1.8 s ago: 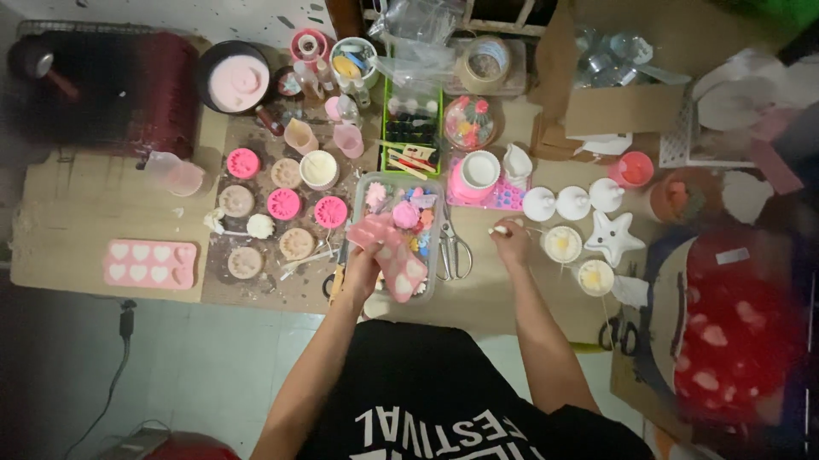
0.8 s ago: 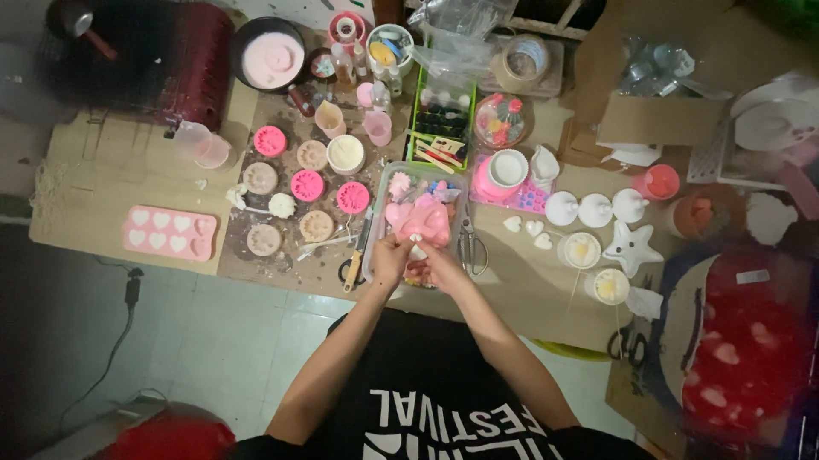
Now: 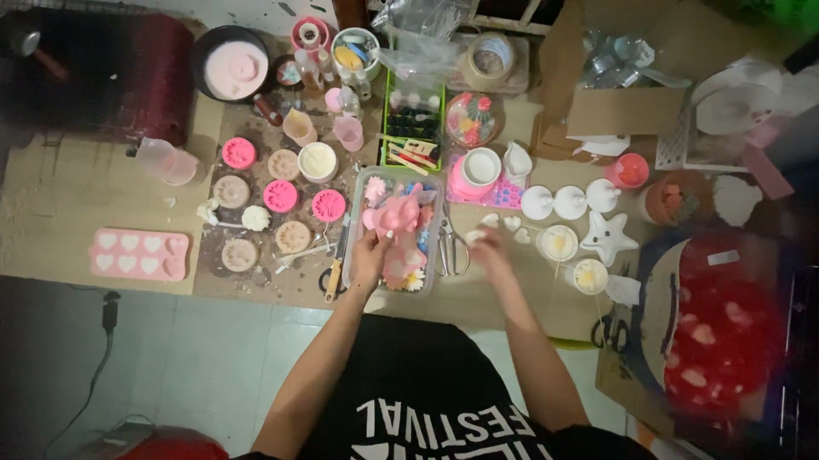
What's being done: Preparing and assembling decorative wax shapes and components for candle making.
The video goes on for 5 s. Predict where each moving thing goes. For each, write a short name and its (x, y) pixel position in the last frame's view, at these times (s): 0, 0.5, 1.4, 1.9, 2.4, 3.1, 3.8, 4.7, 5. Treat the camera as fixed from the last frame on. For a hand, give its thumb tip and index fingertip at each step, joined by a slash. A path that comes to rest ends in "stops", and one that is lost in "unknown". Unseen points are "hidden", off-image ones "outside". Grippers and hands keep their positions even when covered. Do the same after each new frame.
white wax heart: hidden hidden hidden hidden (402, 259) (462, 237) hidden hidden hidden
white wax heart: hidden hidden hidden hidden hidden hidden (397, 245) (408, 264) (414, 263)
left hand: (390, 234)/(390, 234) (390, 233)/(374, 215) (397, 241)/(403, 230) (405, 239)/(401, 226) (403, 239)/(405, 230) (393, 242)/(392, 233) (383, 236)/(387, 236) (393, 235)/(395, 240) (393, 234)/(394, 237)
right hand: (474, 242)/(478, 228) (502, 219)/(509, 208) (406, 224)/(408, 222) (420, 224)/(418, 257) (420, 237)/(415, 255) (465, 238)/(459, 245) (440, 239)/(441, 259) (412, 254)/(404, 257) (419, 257)/(409, 260)

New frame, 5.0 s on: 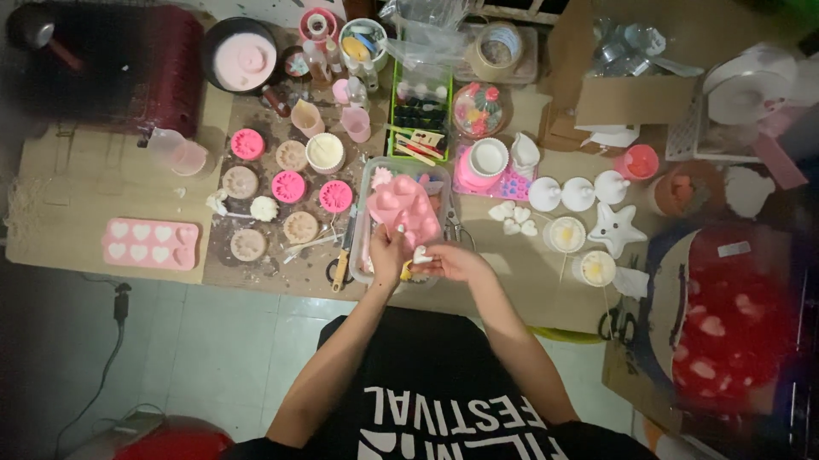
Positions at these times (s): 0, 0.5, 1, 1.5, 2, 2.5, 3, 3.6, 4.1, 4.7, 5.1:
white wax heart: (421, 256) (503, 229) hidden hidden hidden hidden hidden hidden hidden hidden hidden
white wax heart: hidden hidden (431, 224) hidden hidden hidden (432, 243) (505, 219) hidden hidden hidden
white wax heart: hidden hidden (410, 238) (410, 239) (410, 241) (408, 243) (405, 249) (407, 231) (408, 215) (410, 226) (416, 225)
left hand: (401, 227)/(402, 229) (391, 223)/(395, 217) (385, 210)/(394, 199) (412, 217)/(407, 204) (412, 223)/(413, 212) (408, 224)/(413, 217) (406, 226)/(408, 219) (402, 223)/(398, 213) (393, 207)/(398, 204) (405, 221)/(394, 234) (398, 216)/(398, 216)
right hand: (426, 250)/(416, 253) (502, 224)/(505, 225) (441, 221)/(437, 213) (432, 215)/(434, 234) (429, 218)/(422, 223) (429, 227)/(421, 241) (441, 233)/(420, 246) (500, 225)/(501, 222) (526, 218)/(527, 216) (404, 239)/(411, 206) (409, 237)/(416, 215)

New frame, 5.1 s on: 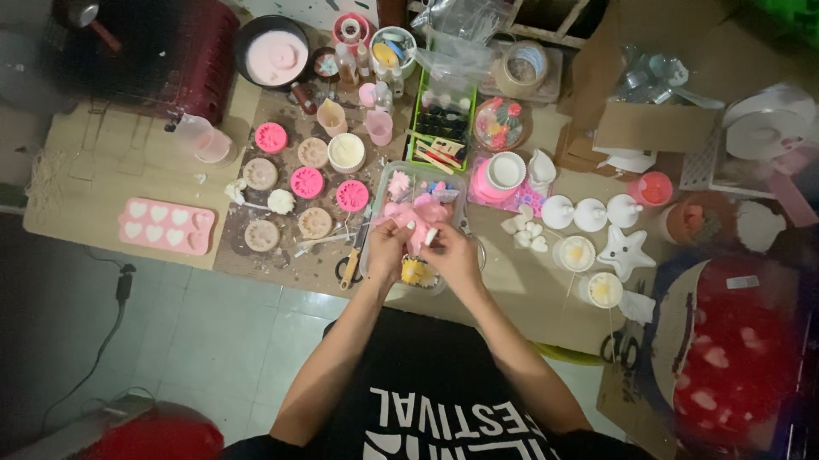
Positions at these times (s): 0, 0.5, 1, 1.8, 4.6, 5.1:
pink silicone heart mold: (415, 220) (412, 219) (420, 211) (423, 210) (177, 175) (177, 175)
white wax heart: (430, 236) (445, 250) (532, 236) hidden hidden hidden
left hand: (412, 225)/(412, 225) (409, 221)/(406, 226) (412, 211)/(405, 199) (407, 235)/(419, 231) (223, 196)/(206, 164) (305, 177)/(330, 152)
right hand: (422, 248)/(431, 227) (439, 259)/(451, 237) (519, 237)/(535, 230) (442, 199)/(438, 186) (404, 258)/(400, 252) (331, 198)/(341, 165)

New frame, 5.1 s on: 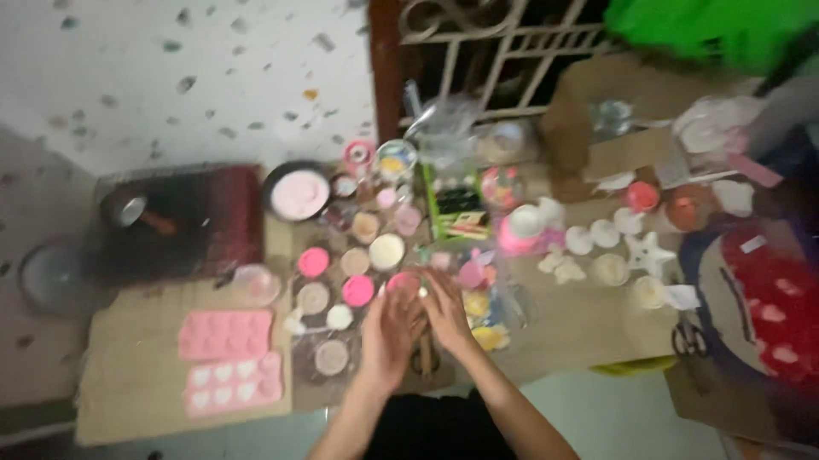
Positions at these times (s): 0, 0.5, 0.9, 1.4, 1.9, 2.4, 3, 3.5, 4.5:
pink silicone heart mold: (234, 385) (234, 385) (234, 385) (234, 385) (234, 385) (234, 385) (254, 377) (262, 370) (209, 377)
silver metal scissors: (512, 304) (512, 304) (507, 309) (520, 306) (537, 293) stops
left hand: (404, 299)/(410, 272) (540, 325)/(553, 318) (477, 384)/(489, 404) (471, 423)/(479, 443) (476, 391)/(482, 374) (465, 342)/(458, 316) (215, 404)/(197, 404) (211, 382)/(207, 387) (211, 386)/(213, 383)
right hand: (417, 312)/(414, 280) (571, 371)/(560, 334) (518, 320)/(520, 315) (518, 323)/(528, 310) (520, 370)/(517, 364) (490, 319)/(478, 323) (352, 366)/(351, 374) (378, 360)/(374, 358) (342, 372)/(342, 373)

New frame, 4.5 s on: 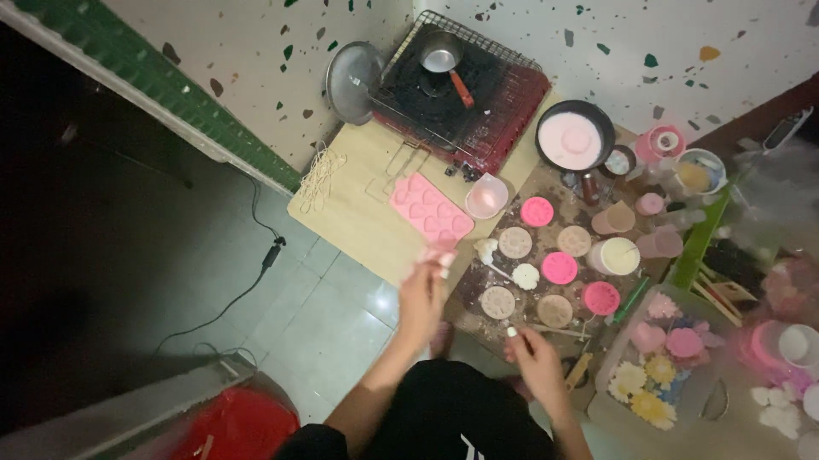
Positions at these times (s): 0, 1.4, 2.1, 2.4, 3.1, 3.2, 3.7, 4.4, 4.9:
pink silicone heart mold: (435, 259) (705, 438) (659, 425) (677, 429) (679, 417) (679, 420) (673, 422) (693, 417) (685, 413)
white wax heart: hidden (680, 432) (725, 450) (770, 447) hidden hidden hidden hidden hidden
white wax heart: hidden hidden hidden hidden (669, 393) (674, 395) (669, 401) (682, 413) outside
left hand: (437, 270)/(438, 269) (691, 409)/(688, 412) (647, 376)/(645, 377) (664, 384)/(659, 377) (677, 382)/(671, 383) (686, 386)/(683, 389) (683, 392)/(685, 400) (680, 380)/(676, 377) (662, 374)/(659, 374)
right hand: (517, 336)/(511, 334) (736, 442)/(696, 450) (728, 459)/(704, 452) (760, 446)/(745, 448) (683, 397)/(651, 409) (685, 386)/(647, 406) (682, 385)/(656, 391) (702, 414)/(683, 406) (802, 445)/outside

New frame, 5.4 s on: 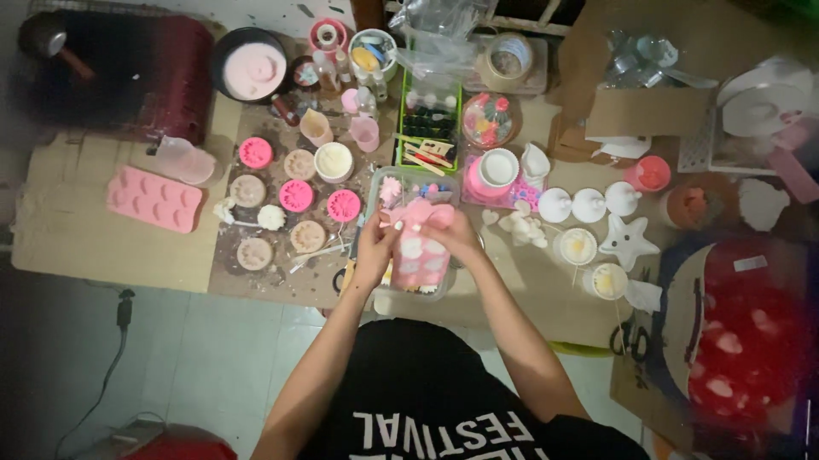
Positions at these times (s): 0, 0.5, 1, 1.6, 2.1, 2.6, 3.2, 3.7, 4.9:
pink silicone heart mold: (420, 244) (422, 229) (432, 224) (405, 241) (411, 246) (411, 248) (417, 230) (407, 231) (402, 234)
white wax heart: (411, 248) (416, 232) (425, 250) (494, 231) hidden hidden hidden hidden hidden
white wax heart: hidden hidden hidden hidden (423, 228) (422, 237) (417, 243) (418, 254) hidden
left hand: (400, 227)/(394, 227) (407, 225)/(409, 234) (418, 235)/(426, 236) (392, 230)/(399, 233) (385, 228)/(395, 219) (393, 233)/(406, 226) (403, 232)/(412, 224) (397, 232)/(404, 221) (389, 227)/(403, 218)
right hand: (420, 232)/(424, 211) (445, 219)/(455, 228) (424, 236)/(416, 253) (476, 232)/(482, 236) (488, 227)/(501, 210) (430, 241)/(431, 238) (425, 229)/(419, 254) (420, 245)/(413, 253) (442, 242)/(438, 271)

